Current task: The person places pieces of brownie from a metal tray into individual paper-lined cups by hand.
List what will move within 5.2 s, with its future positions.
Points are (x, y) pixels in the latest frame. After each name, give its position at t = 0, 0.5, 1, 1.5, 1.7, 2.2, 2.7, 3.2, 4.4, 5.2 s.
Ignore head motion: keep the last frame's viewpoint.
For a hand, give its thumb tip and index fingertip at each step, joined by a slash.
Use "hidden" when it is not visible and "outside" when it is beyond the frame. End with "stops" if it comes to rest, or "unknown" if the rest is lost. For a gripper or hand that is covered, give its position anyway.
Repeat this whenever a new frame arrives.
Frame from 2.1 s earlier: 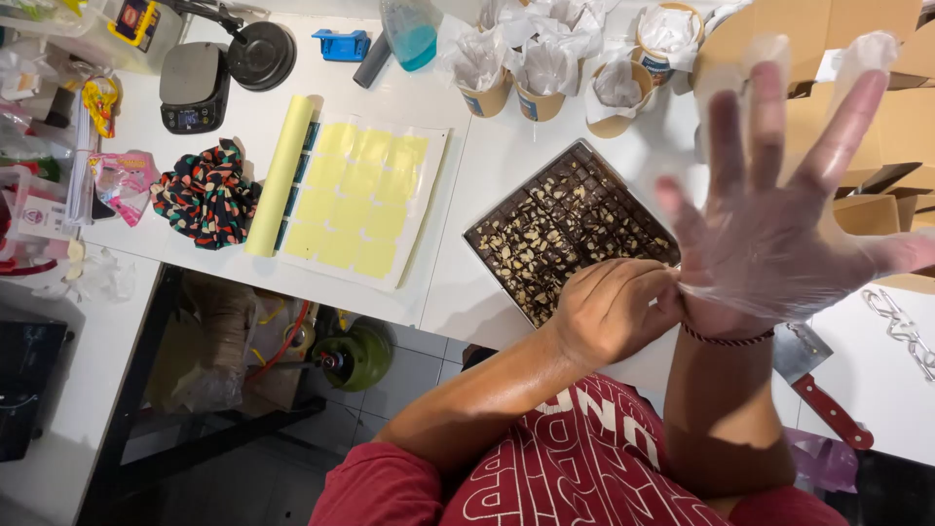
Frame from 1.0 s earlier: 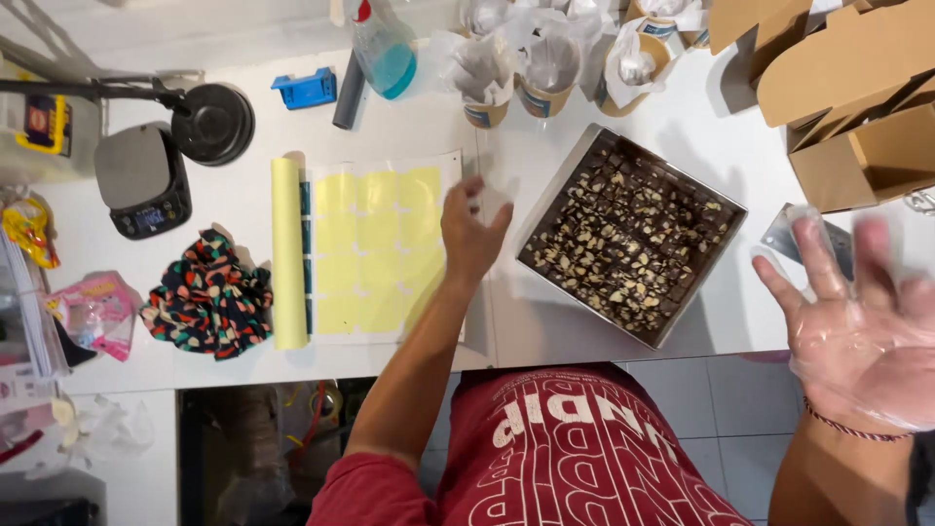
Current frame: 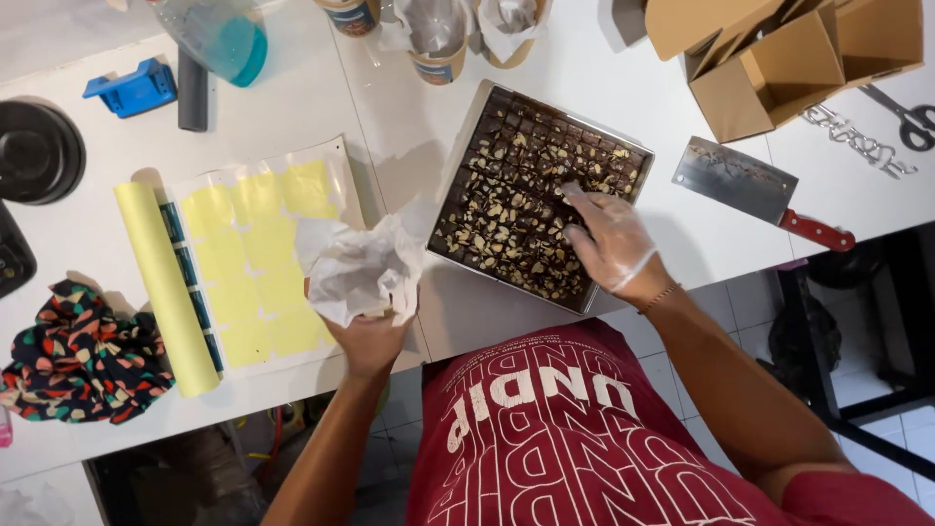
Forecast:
paper-lined cup: (362, 278) (306, 356) (294, 339) (272, 335) (262, 336) (264, 339) (282, 341) (303, 334) (357, 294) (410, 251)
bunch of brownie pieces: hidden hidden hidden hidden hidden hidden hidden hidden (458, 222) (396, 252)
left hand: (422, 292)/(346, 273) (376, 344)/(287, 362) (354, 339)/(266, 347) (344, 332)/(260, 328) (335, 340)/(253, 329) (337, 338)/(244, 327) (349, 354)/(273, 346) (358, 342)/(282, 334) (394, 321)/(312, 302) (434, 278)/(368, 239)
right hand: (564, 226)/(562, 195) (482, 206)/(498, 170) (484, 207)/(504, 184) (489, 205)/(504, 185) (489, 193)/(503, 179) (474, 196)/(478, 167) (464, 199)/(468, 187) (478, 188)/(474, 166) (452, 230)/(458, 218) (441, 223)/(407, 188)

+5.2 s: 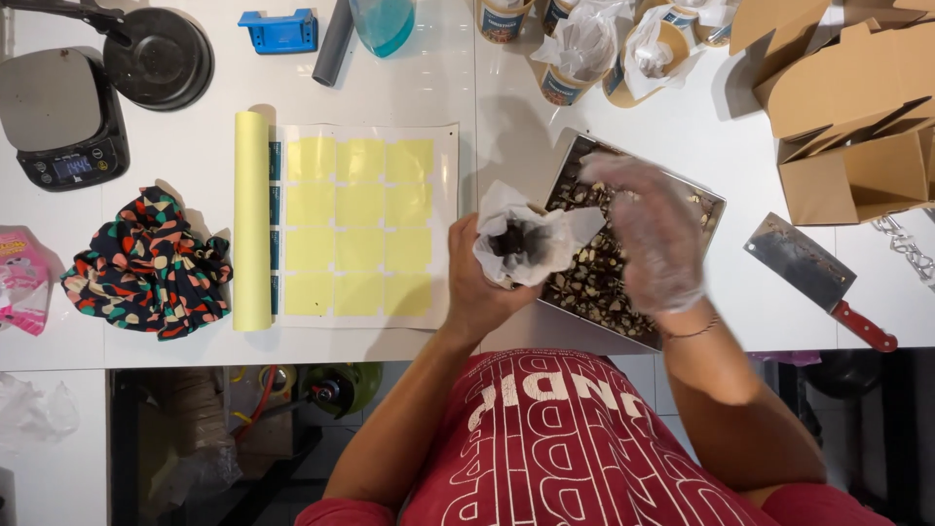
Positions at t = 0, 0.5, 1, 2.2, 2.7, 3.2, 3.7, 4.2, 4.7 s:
paper-lined cup: (522, 244) (478, 216) (473, 230) (516, 239) (522, 249) (496, 234) (482, 255) (479, 261) (485, 255)
bunch of brownie pieces: (511, 241) (474, 217) (472, 231) (508, 237) hidden hidden hidden hidden hidden
bunch of almond-topped brownie pieces: hidden hidden (549, 238) (618, 213) (517, 249) (494, 236) (482, 256) (480, 263) (486, 257)
left hand: (537, 274)/(491, 222) (509, 241)/(449, 202) (509, 250)/(441, 219) (543, 263)/(487, 222) (553, 272)/(501, 221) (525, 258)/(465, 217) (518, 274)/(452, 240) (514, 283)/(447, 250) (518, 276)/(453, 241)
right hand: (617, 218)/(596, 179) (578, 244)/(548, 238) (569, 247)/(569, 244) (628, 187)/(594, 179) (538, 254)/(522, 225) (604, 224)/(569, 216) (593, 254)/(588, 250) (602, 260)/(573, 247) (597, 277)/(568, 249)

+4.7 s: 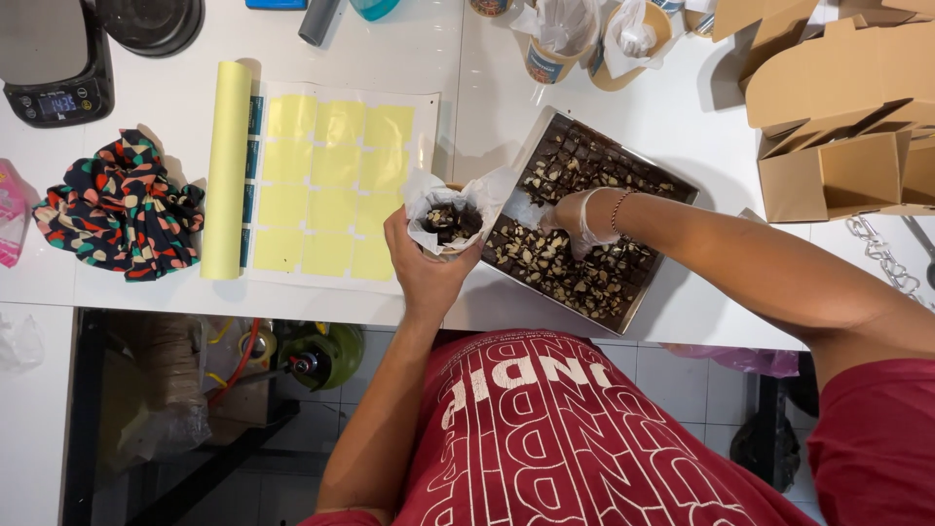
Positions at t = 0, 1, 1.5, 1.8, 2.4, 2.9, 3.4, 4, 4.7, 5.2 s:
paper-lined cup: (449, 219) (474, 213) (489, 217) (491, 222) (485, 163) (457, 31) (455, 52) stops
paper-lined cup: (560, 41) (560, 41) (560, 41) (560, 41) (560, 41) (560, 41) (554, 50) (445, 188) (390, 270) (390, 273)
bunch of almond-topped brownie pieces: (450, 222) (473, 215) hidden hidden hidden hidden hidden hidden hidden hidden
bunch of almond-topped brownie pieces: hidden (580, 174) (485, 214) (472, 221) (481, 163) (458, 26) (454, 33) stops
left hand: (480, 244)/(418, 203) (505, 241)/(448, 197) (514, 244)/(466, 185) (516, 244)/(466, 185) (517, 192)/(456, 138) (479, 63)/(400, 18) (567, 90)/(532, 23) (488, 220)/(422, 171) (425, 303)/(374, 250) (429, 300)/(372, 254)
right hand: (568, 260)/(544, 232) (571, 183)/(576, 152) (486, 235)/(472, 189) (479, 244)/(468, 203) (732, 192)/(697, 141) (796, 246)/(782, 216) (766, 267)/(760, 227) (511, 215)/(512, 218) (509, 244)/(504, 240) (503, 259)/(500, 254)

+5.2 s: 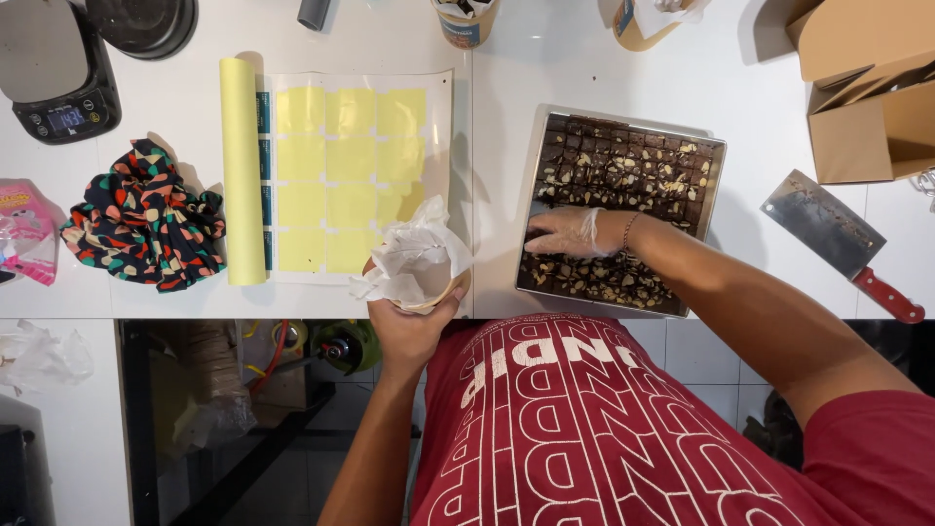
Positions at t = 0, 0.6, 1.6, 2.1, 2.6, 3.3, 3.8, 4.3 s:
square metal brownie tray: (621, 212) (621, 212) (622, 215) (625, 215) (625, 215) (625, 215) (630, 223) (633, 228)
paper-lined cup: (418, 269) (462, 252) (498, 190) (494, 196) (492, 205) stops
bunch of brownie pieces: (538, 234) (568, 225) (495, 195) (493, 205) (492, 212) stops
bunch of almond-topped brownie pieces: hidden hidden hidden hidden hidden hidden (582, 280) (603, 250)
left hand: (459, 293)/(397, 249) (502, 278)/(429, 223) (522, 218)/(468, 166) (524, 227)/(468, 177) (525, 232)/(466, 185) stops
right hand: (532, 242)/(527, 234) (565, 186)/(558, 209) (597, 249)/(573, 242) (583, 263)/(579, 247) (579, 271)/(585, 271) (573, 285)/(584, 267) (568, 292)/(570, 270) (584, 241)/(588, 251)

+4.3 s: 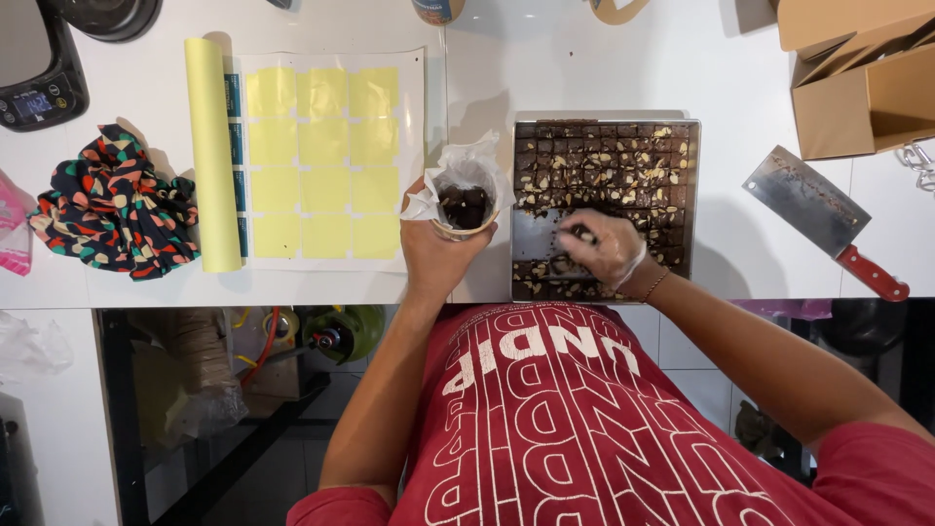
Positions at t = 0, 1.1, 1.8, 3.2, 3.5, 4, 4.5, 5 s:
paper-lined cup: (463, 197) (510, 196) (532, 209) (477, 160) (482, 174) (468, 177) (472, 177) (491, 195)
bunch of brownie pieces: (463, 206) (504, 197) (524, 213) hidden hidden hidden hidden hidden
bunch of almond-topped brownie pieces: (580, 238) (626, 226) (609, 209) (476, 164) (482, 177) (468, 180) (472, 182) (484, 192)
bunch of almond-topped brownie pieces: hidden hidden hidden (531, 285) (524, 277) (527, 281) (540, 259) (497, 205)
left hand: (492, 225)/(433, 176) (525, 229)/(482, 163) (554, 251)/(507, 176) (500, 194)/(443, 143) (505, 204)/(451, 148) (491, 209)/(441, 151) (494, 215)/(445, 158) (516, 225)/(470, 168)
right hand: (560, 229)/(565, 239) (706, 180)/(625, 178) (691, 174)/(627, 165) (539, 287)/(535, 257) (511, 297)/(521, 265) (515, 296)/(531, 280) (533, 271)/(537, 255) (507, 196)/(502, 171)

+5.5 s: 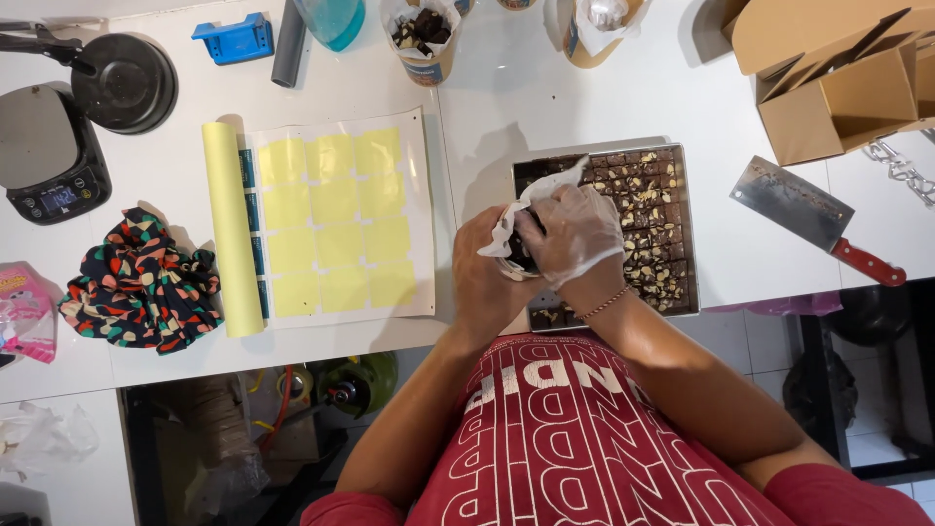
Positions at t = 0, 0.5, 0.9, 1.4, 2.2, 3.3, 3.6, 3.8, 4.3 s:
paper-lined cup: (529, 237) (487, 161) (473, 124) (460, 103) stops
paper-lined cup: (599, 26) (599, 26) (599, 26) (599, 26) (599, 26) (599, 26) (599, 26) (610, 26) (490, 222)
bunch of almond-topped brownie pieces: (523, 243) (488, 163) (472, 125) (460, 104) stops
left hand: (555, 265)/(509, 212) (521, 193)/(458, 147) (498, 159)/(447, 127) (513, 263)/(509, 263) (517, 255)/(514, 253) (521, 174)/(498, 149) (609, 101)/(553, 43) (614, 71)/(610, 43) (483, 252)/(487, 228)
right hand: (526, 212)/(568, 195) (677, 203)/(660, 223) (598, 241)/(600, 232) (547, 217)/(554, 206) (555, 210)/(552, 207) (694, 52)/(696, 36) (762, 112)/(754, 106) (756, 162)/(756, 154) (598, 189)/(596, 173)

